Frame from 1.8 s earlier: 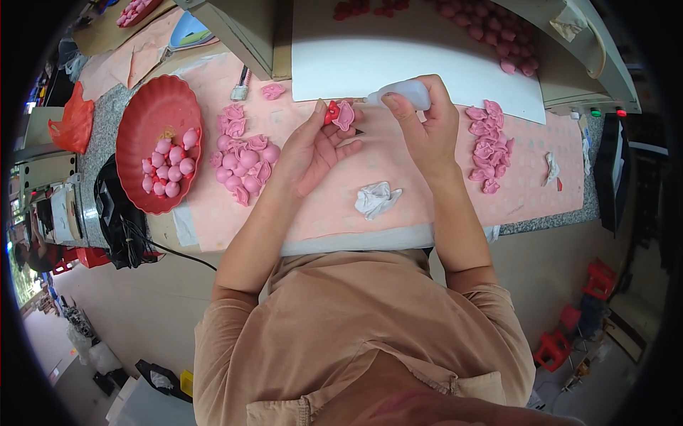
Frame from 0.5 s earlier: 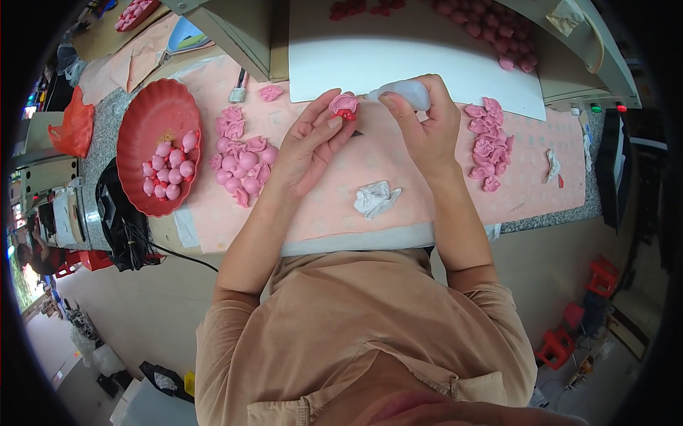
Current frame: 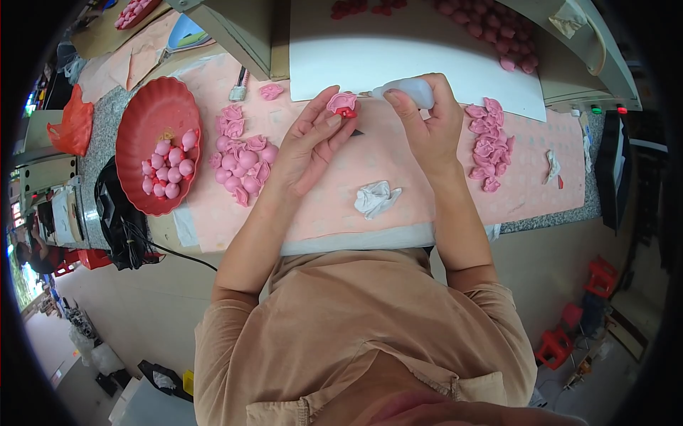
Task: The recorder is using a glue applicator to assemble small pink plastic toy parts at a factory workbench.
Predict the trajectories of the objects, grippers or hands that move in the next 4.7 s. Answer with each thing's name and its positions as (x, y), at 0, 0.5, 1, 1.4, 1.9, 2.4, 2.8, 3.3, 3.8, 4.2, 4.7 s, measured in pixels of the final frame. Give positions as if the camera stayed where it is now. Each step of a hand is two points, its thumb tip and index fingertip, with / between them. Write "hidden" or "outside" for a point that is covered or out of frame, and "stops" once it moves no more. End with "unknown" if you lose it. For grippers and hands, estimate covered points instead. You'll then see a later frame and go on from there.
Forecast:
translucent glue bottle with needle tip: (408, 94) (409, 93) (405, 96) (403, 98) (408, 95) (398, 100) (492, 102) (490, 184) (440, 169) (433, 164) (430, 157)
pink toy body with red feet: (343, 104) (341, 104) (340, 104) (338, 100) (340, 101) (334, 103) (328, 105) (332, 105) (340, 107) (344, 109) (357, 119)
rounded pink toy half shell: hidden hidden hidden hidden hidden hidden hidden (478, 176) (418, 155) (419, 149) (415, 144)
right hand: (384, 95)/(404, 88) (386, 93)/(404, 88) (382, 97)/(400, 90) (378, 100)/(398, 94) (389, 94)/(404, 92) (378, 102)/(393, 98) (480, 108)/(492, 104) (478, 180)/(488, 171) (427, 164)/(432, 152) (417, 162)/(421, 143) (416, 155)/(420, 138)

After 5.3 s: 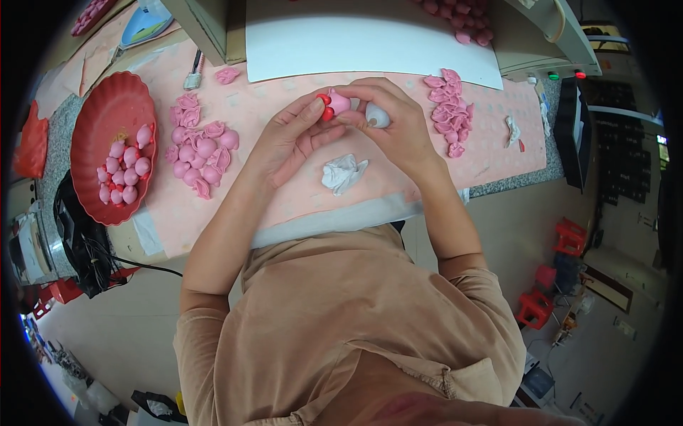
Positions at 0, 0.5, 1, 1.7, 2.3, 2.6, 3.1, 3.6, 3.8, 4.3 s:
translucent glue bottle with needle tip: (377, 115) (370, 110) (350, 99) (345, 97) (341, 106) (342, 110) (339, 95) stops
pink toy body with red feet: (330, 103) (323, 101) (303, 98) (300, 96) (297, 96) (299, 99) (295, 79) (313, 87) stops
rounded pink toy half shell: (340, 102) (330, 100) (307, 96) (303, 95) (303, 95) (304, 97) (303, 79) (315, 94) stops
left hand: (315, 100)/(335, 94) (318, 107)/(323, 86) (289, 114)/(288, 86) (284, 113)/(281, 92) (286, 108)/(286, 89) (286, 109)/(286, 93) (294, 93)/(287, 72) (296, 97)/(305, 77) (296, 97)/(298, 72) (298, 99)/(293, 69)
right hand: (347, 120)/(344, 91) (335, 115)/(335, 82) (320, 104)/(316, 76) (324, 98)/(320, 78) (298, 116)/(303, 81) (299, 115)/(305, 84) (314, 84)/(307, 74) (302, 106)/(312, 80) (301, 108)/(309, 82) (302, 106)/(305, 84)

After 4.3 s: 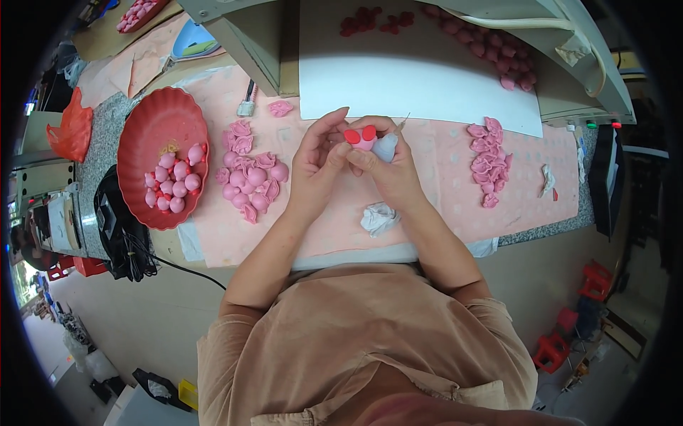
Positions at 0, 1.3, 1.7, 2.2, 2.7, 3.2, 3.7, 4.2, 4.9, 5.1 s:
translucent glue bottle with needle tip: (385, 146) (387, 142) (399, 132) (386, 146) (397, 133) (391, 129) stops
pink toy body with red feet: (361, 137) (374, 119) (377, 116) (345, 124) (341, 124) (348, 128) (346, 131) stops
rounded pink toy half shell: (364, 144) (371, 124) (378, 122) (351, 130) (341, 128) (348, 134) (347, 135) stops
left hand: (348, 145)/(345, 113) (354, 132)/(360, 126) (357, 127)/(364, 110) (335, 130)/(343, 108) (321, 126)/(341, 108) (338, 130)/(346, 109) (339, 137)/(346, 112) stops
right hand: (351, 153)/(355, 129) (372, 131)/(362, 112) (361, 128)/(365, 106) (356, 143)/(356, 110) (362, 131)/(358, 119) (365, 127)/(355, 119) (364, 129)/(356, 123) (363, 133)/(356, 126) stops

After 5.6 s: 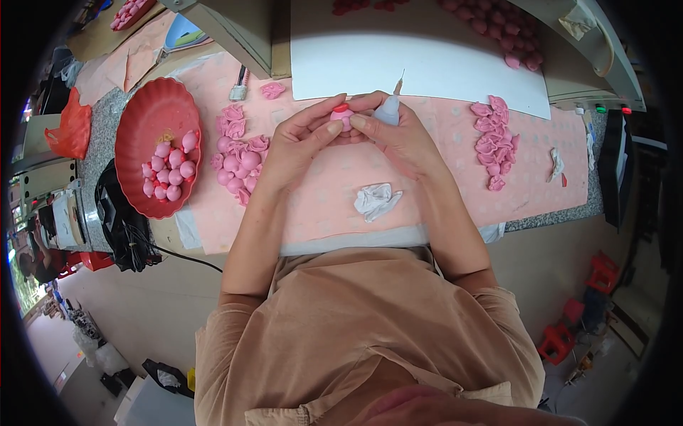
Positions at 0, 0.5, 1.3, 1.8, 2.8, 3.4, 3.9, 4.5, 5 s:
translucent glue bottle with needle tip: (387, 112) (395, 117) (396, 114) (394, 112) (391, 115) (379, 129) (381, 128) (380, 126) (376, 129)
pink toy body with red feet: (341, 116) (352, 120) (348, 115) (349, 113) (347, 116) (343, 110) (343, 109) (345, 108) (328, 110)
rounded pink toy half shell: (343, 121) (350, 123) (349, 119) (348, 118) (347, 121) (348, 112) (346, 111) (348, 112) (328, 113)
left hand: (335, 123)/(339, 97) (346, 123)/(356, 99) (346, 120)/(355, 96) (346, 119)/(356, 95) (342, 124)/(350, 98) (332, 114)/(339, 100) (332, 116)/(331, 95) (339, 119)/(336, 91) (343, 119)/(329, 90)
right hand: (357, 117)/(351, 108) (369, 117)/(365, 106) (369, 109)/(364, 101) (368, 106)/(365, 97) (362, 117)/(355, 106) (347, 129)/(347, 98) (347, 126)/(347, 98) (349, 125)/(361, 100) (348, 127)/(346, 101)

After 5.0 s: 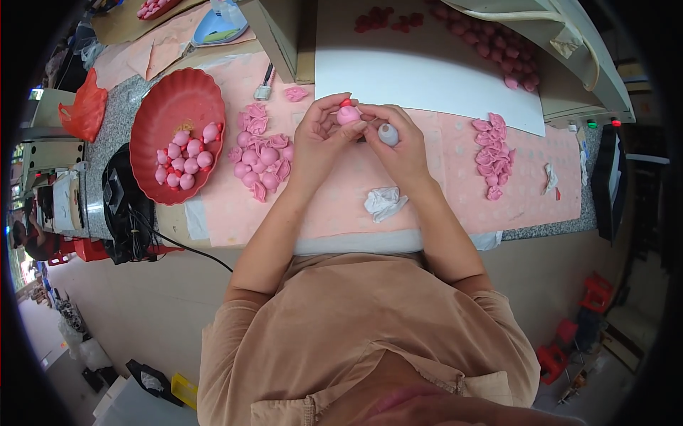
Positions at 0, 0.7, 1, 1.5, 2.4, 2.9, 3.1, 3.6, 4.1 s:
translucent glue bottle with needle tip: (388, 134) (398, 128) (417, 130) (533, 348) (412, 31) (406, 103) (405, 109) (398, 121) (418, 110)
pink toy body with red feet: (348, 113) (343, 117) (274, 103) (201, 126) (189, 122) stops
rounded pink toy half shell: (348, 116) (342, 120) (274, 104) (202, 125) (189, 122) stops
hollow pink toy half shell: (296, 94) (296, 94) (296, 94) (296, 94) (348, 113) (338, 109) (339, 113) stops
red plastic toy feet piece: hidden hidden hidden hidden hidden (374, 108) (373, 106) (357, 107) (388, 101)
left hand: (360, 123)/(349, 96) (356, 125)/(345, 101) (286, 108)/(273, 84) (211, 124)/(203, 110) (347, 107)/(354, 101) (345, 118)/(340, 97) (345, 118)/(347, 100) (353, 112)/(357, 115) (343, 117)/(344, 105)
right hand: (364, 130)/(364, 107) (374, 117)/(374, 101) (390, 117)/(385, 105) (509, 393)/(512, 402) (392, 32)/(387, 17) (377, 100)/(373, 92) (375, 107)/(371, 97) (366, 119)/(363, 107) (384, 109)/(381, 89)

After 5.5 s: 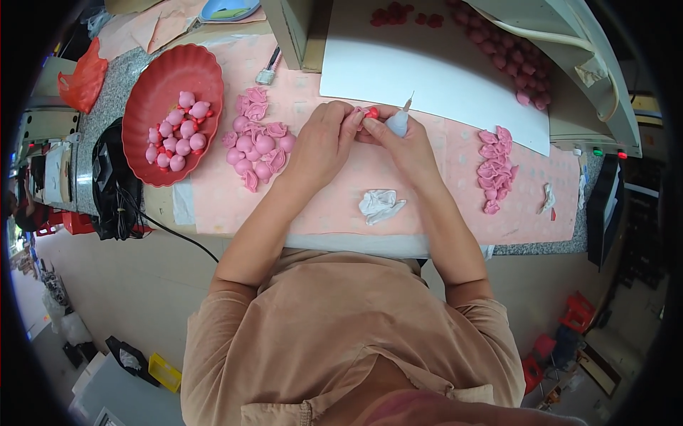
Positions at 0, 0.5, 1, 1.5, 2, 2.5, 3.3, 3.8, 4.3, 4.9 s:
translucent glue bottle with needle tip: (397, 124) (397, 124) (393, 127) (423, 112) (433, 119) (427, 119) stops
hollow pink toy half shell: (360, 111) (365, 119) (370, 108) (352, 110) (365, 120) (366, 122) (366, 124) (365, 123) (366, 120) (370, 115)
red plastic toy feet piece: (371, 113) (376, 119) (377, 116) (342, 116) (353, 118) (356, 119) (355, 119) (354, 119) (354, 119) (362, 121)
left hand: (358, 117)/(351, 117) (361, 124)/(352, 128) (367, 126)/(362, 90) (327, 97)/(353, 94) (344, 106)/(369, 107) (345, 106)/(372, 109) (343, 104)/(374, 114) (343, 104)/(374, 113) (343, 106)/(370, 110) (351, 111)/(367, 102)
right hand: (371, 120)/(365, 113) (374, 124)/(365, 121) (388, 111)/(369, 110) (406, 120)/(414, 107) (423, 114)/(430, 113) (414, 116)/(423, 115) (412, 119)/(424, 116) stops

